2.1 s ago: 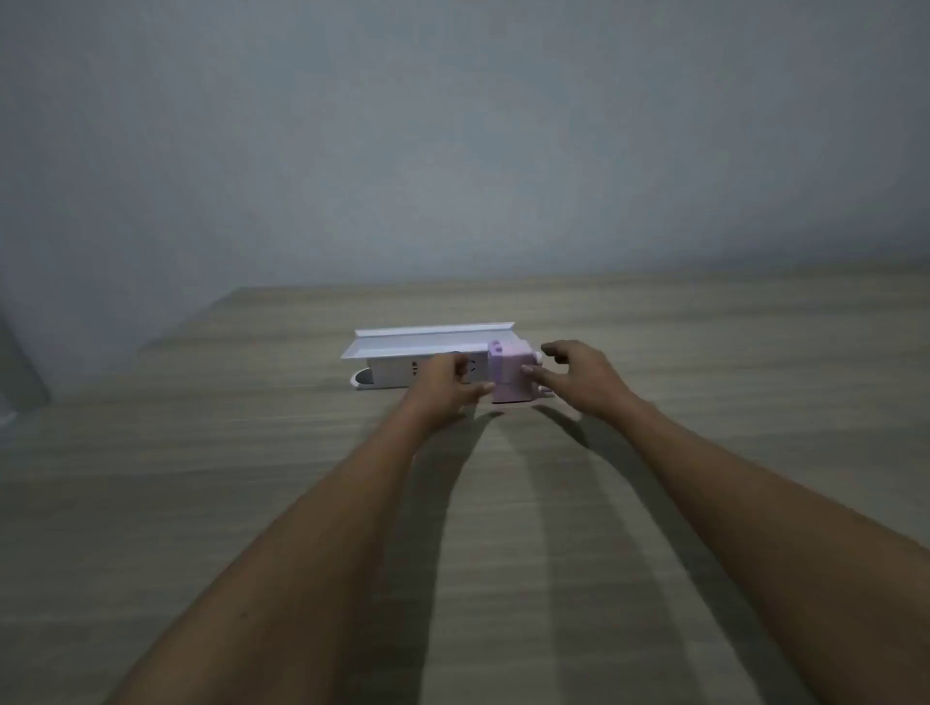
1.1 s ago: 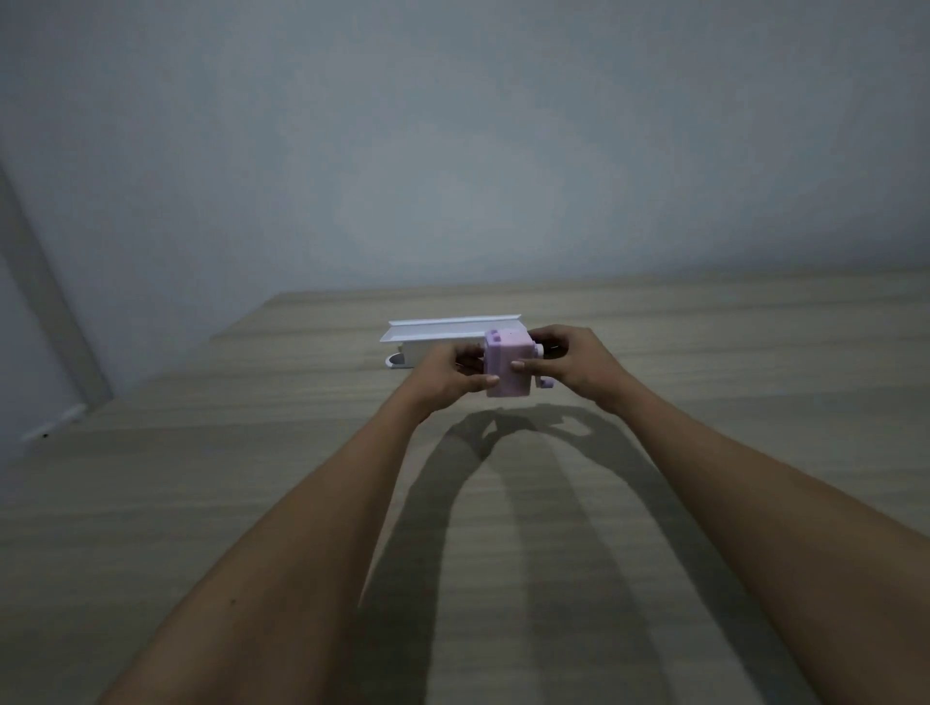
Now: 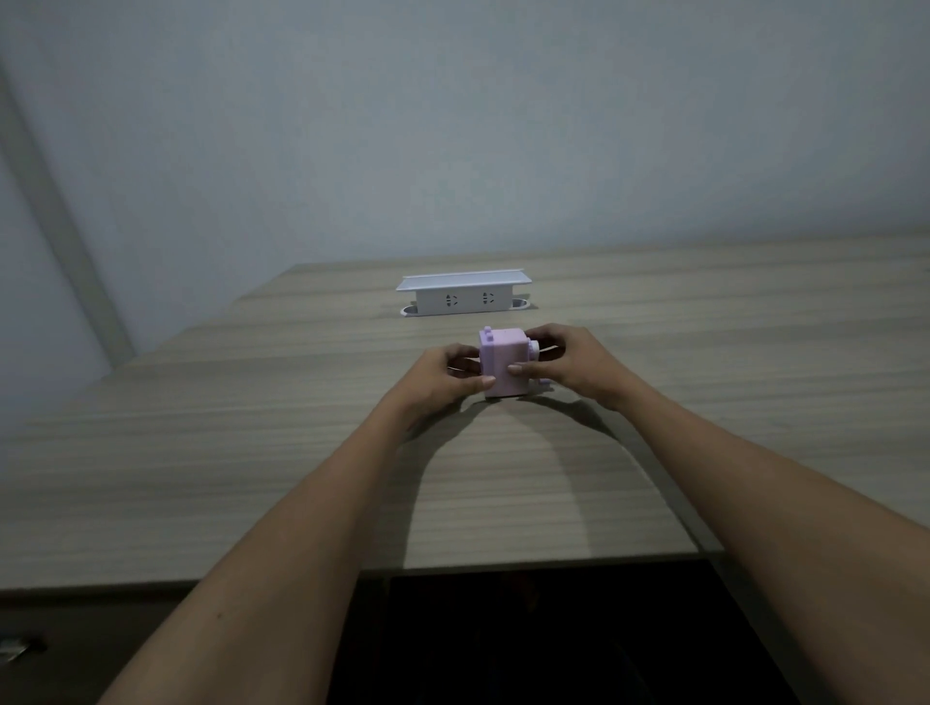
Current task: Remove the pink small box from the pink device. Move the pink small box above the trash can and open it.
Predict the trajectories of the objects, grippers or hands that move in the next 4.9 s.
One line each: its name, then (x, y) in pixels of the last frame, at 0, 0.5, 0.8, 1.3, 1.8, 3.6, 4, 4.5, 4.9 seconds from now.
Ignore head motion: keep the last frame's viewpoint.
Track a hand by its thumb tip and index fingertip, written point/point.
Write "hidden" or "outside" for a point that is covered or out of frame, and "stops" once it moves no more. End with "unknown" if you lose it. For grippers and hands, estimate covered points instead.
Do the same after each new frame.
small translucent pink box: hidden hidden (465, 381) (443, 326) (665, 312) outside outside outside outside
left hand: (489, 386)/(485, 360) (491, 399)/(483, 364) (452, 400)/(440, 363) (429, 347)/(419, 311) (649, 336)/(631, 293) outside outside outside outside
right hand: (516, 374)/(519, 342) (517, 383)/(521, 354) (516, 384)/(518, 353) (516, 338)/(522, 301) (701, 327)/(690, 297) outside outside outside outside

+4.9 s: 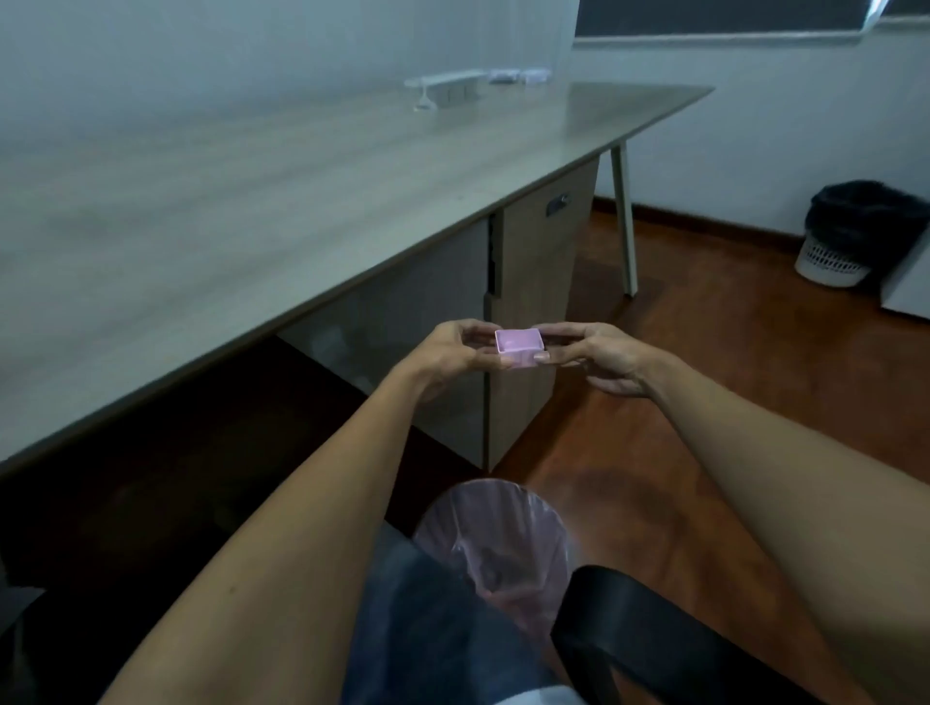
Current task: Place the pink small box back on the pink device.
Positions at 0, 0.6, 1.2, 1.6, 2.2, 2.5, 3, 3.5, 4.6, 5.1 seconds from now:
small translucent pink box: (520, 347) (477, 131) outside outside outside outside outside outside outside outside
left hand: (512, 369)/(503, 340) (466, 161)/(452, 129) outside outside outside outside outside outside outside outside
right hand: (540, 368)/(528, 338) (510, 155)/(490, 121) outside outside outside outside outside outside outside outside

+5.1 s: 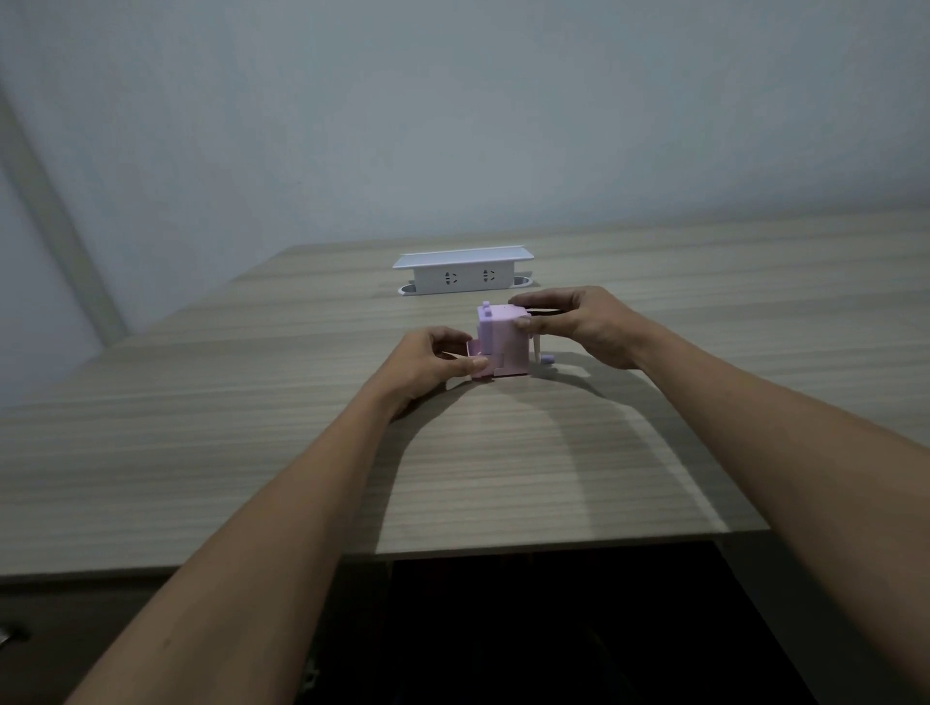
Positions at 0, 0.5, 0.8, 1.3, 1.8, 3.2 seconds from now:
pink hand-crank pencil sharpener: (504, 340) (502, 334) (510, 288) (512, 266) stops
left hand: (484, 366)/(475, 346) (494, 358)/(488, 337) (500, 310)/(498, 294) (505, 287)/(502, 275) (504, 289)/(499, 281) (471, 348)/(434, 325)
right hand: (524, 327)/(516, 305) (530, 349)/(523, 324) (534, 313)/(526, 297) (531, 287)/(526, 277) (524, 288)/(523, 284) (525, 339)/(546, 323)

